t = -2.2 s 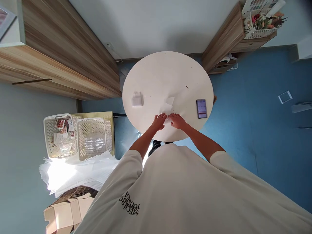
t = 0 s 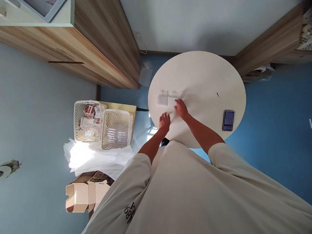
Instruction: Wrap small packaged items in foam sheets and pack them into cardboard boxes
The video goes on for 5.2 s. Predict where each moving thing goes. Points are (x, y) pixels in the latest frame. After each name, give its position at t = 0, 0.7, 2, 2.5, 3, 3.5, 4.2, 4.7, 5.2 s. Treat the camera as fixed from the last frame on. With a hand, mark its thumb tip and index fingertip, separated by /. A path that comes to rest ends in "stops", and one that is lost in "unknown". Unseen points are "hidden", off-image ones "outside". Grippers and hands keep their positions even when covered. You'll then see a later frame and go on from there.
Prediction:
brown cardboard mailer box: (89, 196) (89, 196) (89, 196) (89, 196) (92, 194) (83, 206) (134, 171) (194, 146) (201, 129)
left hand: (169, 125)/(169, 115) (169, 128)/(171, 118) (140, 180)/(141, 174) (113, 195)/(109, 192) (107, 200)/(111, 192) (97, 217)/(97, 205) (146, 189)/(141, 177) (192, 162)/(191, 150) (194, 143)/(195, 134)
right hand: (176, 107)/(174, 100) (182, 127)/(182, 119) (151, 169)/(146, 166) (124, 188)/(120, 187) (115, 193)/(108, 191) (93, 207)/(90, 205) (153, 177)/(144, 168) (201, 155)/(197, 144) (206, 141)/(202, 133)

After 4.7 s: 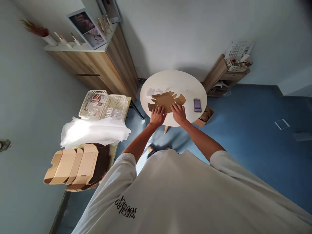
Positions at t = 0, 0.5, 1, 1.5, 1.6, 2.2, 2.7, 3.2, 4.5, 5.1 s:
brown cardboard mailer box: (166, 102) (174, 102) (173, 104) (172, 105) (172, 104) (172, 105) stops
left hand: (166, 114)/(165, 108) (171, 113)/(171, 109) (167, 116)/(168, 112) (168, 117)/(170, 113) stops
right hand: (172, 112)/(169, 106) (179, 112)/(176, 108) (176, 116)/(174, 114) (175, 117)/(174, 115) (175, 115)/(174, 115) (174, 101)/(173, 98) (172, 102)/(173, 100) (173, 114)/(172, 105) (173, 115)/(172, 106) (172, 117)/(172, 106)

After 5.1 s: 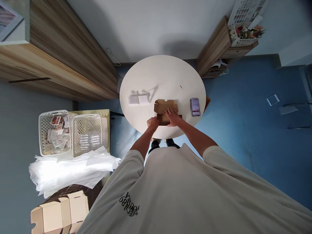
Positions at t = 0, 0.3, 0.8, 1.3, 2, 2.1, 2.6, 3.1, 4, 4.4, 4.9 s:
foam-wrapped packet with loose flap: (144, 99) (144, 99) (144, 99) (144, 99) (144, 99) (144, 99) (144, 99) (144, 99) (146, 97) (147, 98) (157, 111)
left hand: (158, 120)/(157, 121) (160, 121)/(158, 116) (162, 126)/(163, 114) (163, 126)/(164, 113) (163, 126)/(164, 114) (163, 126)/(164, 113) (163, 126)/(164, 113) (163, 126)/(164, 114) (146, 100)/(146, 95) (146, 100)/(147, 97) (153, 111)/(152, 110)
right hand: (167, 126)/(165, 111) (167, 126)/(165, 111) (178, 122)/(178, 113) (178, 120)/(177, 114) (173, 119)/(174, 116) (174, 119)/(175, 119) (174, 118)/(174, 120) (170, 124)/(170, 113) stops

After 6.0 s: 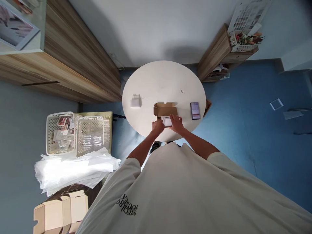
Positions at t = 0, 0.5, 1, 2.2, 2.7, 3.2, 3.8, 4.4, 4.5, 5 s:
foam-wrapped packet: (136, 102) (136, 102) (136, 102) (167, 121) (165, 121) (165, 121) (165, 121) (165, 121) hidden hidden
brown cardboard mailer box: (165, 114) (166, 115) (166, 115) (166, 114) (165, 114) (165, 115) (164, 116) (165, 120) stops
left hand: (162, 124)/(163, 123) (135, 107)/(131, 106) (136, 105)/(133, 104) (162, 124)/(166, 120) (155, 116)/(156, 111) (154, 107)/(155, 108) (148, 106)/(157, 110) (157, 117)/(158, 117) (158, 119)/(158, 118) (157, 130)/(160, 120)
right hand: (170, 127)/(170, 115) (170, 127)/(170, 116) (171, 127)/(171, 116) (170, 127)/(171, 114) (171, 122)/(173, 114) (176, 108)/(174, 109) (180, 105)/(171, 108) (173, 115)/(171, 115) (172, 117)/(170, 116) (172, 128)/(171, 120)

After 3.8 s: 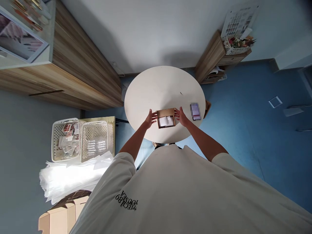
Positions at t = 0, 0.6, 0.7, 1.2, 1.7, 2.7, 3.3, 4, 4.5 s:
brown cardboard mailer box: (166, 118) (167, 122) (167, 122) (167, 124) (166, 124) (166, 122) stops
left hand: (150, 109)/(158, 113) (159, 119)/(160, 119) (160, 121)/(160, 120) (160, 132)/(162, 122) (160, 135)/(161, 124) (157, 124)/(158, 122) (156, 124)/(158, 123) (157, 124)/(158, 122) (156, 130)/(158, 117)
right hand: (181, 107)/(172, 110) (175, 116)/(172, 117) (174, 119)/(172, 118) (174, 129)/(173, 122) (171, 132)/(172, 121) (174, 124)/(172, 118) (174, 124)/(172, 122) (174, 123)/(172, 121) (172, 128)/(173, 117)

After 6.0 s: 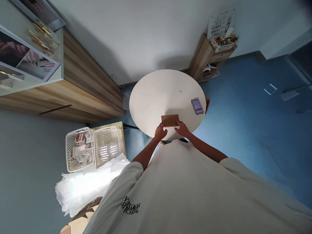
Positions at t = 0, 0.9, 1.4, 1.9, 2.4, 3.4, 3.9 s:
brown cardboard mailer box: (170, 121) (200, 103) (224, 98) (216, 96) (216, 96) hidden hidden
left hand: (166, 130)/(165, 123) (196, 112)/(197, 105) (218, 106)/(218, 101) (211, 101)/(211, 96) (207, 103)/(208, 99) (170, 121)/(168, 114) (149, 135)/(147, 128)
right hand: (175, 128)/(177, 121) (206, 109)/(206, 104) (230, 104)/(231, 100) (226, 103)/(225, 101) (219, 103)/(216, 101) (181, 113)/(178, 110) (160, 126)/(157, 124)

